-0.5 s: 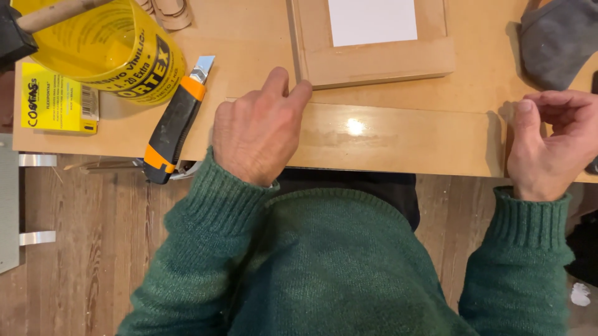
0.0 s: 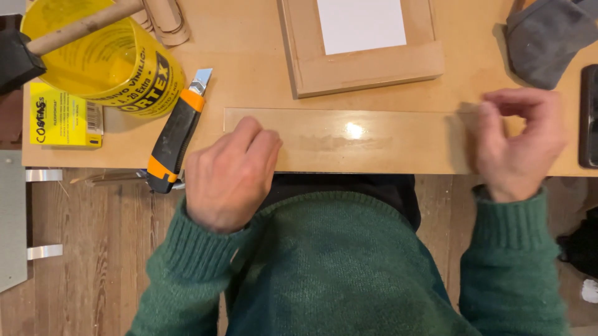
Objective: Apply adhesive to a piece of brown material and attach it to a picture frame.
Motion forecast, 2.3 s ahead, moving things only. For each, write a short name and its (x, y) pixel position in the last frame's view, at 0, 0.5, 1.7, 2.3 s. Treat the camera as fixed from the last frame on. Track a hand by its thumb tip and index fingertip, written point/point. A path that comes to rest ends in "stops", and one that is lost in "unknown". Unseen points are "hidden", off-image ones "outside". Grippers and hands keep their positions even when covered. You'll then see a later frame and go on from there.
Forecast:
left hand: (273, 144)/(267, 149) (302, 147)/(285, 153) (393, 146)/(379, 89) (394, 148)/(380, 93)
right hand: (493, 103)/(506, 101) (337, 132)/(365, 69) (419, 73)/(481, 17) (423, 86)/(483, 23)

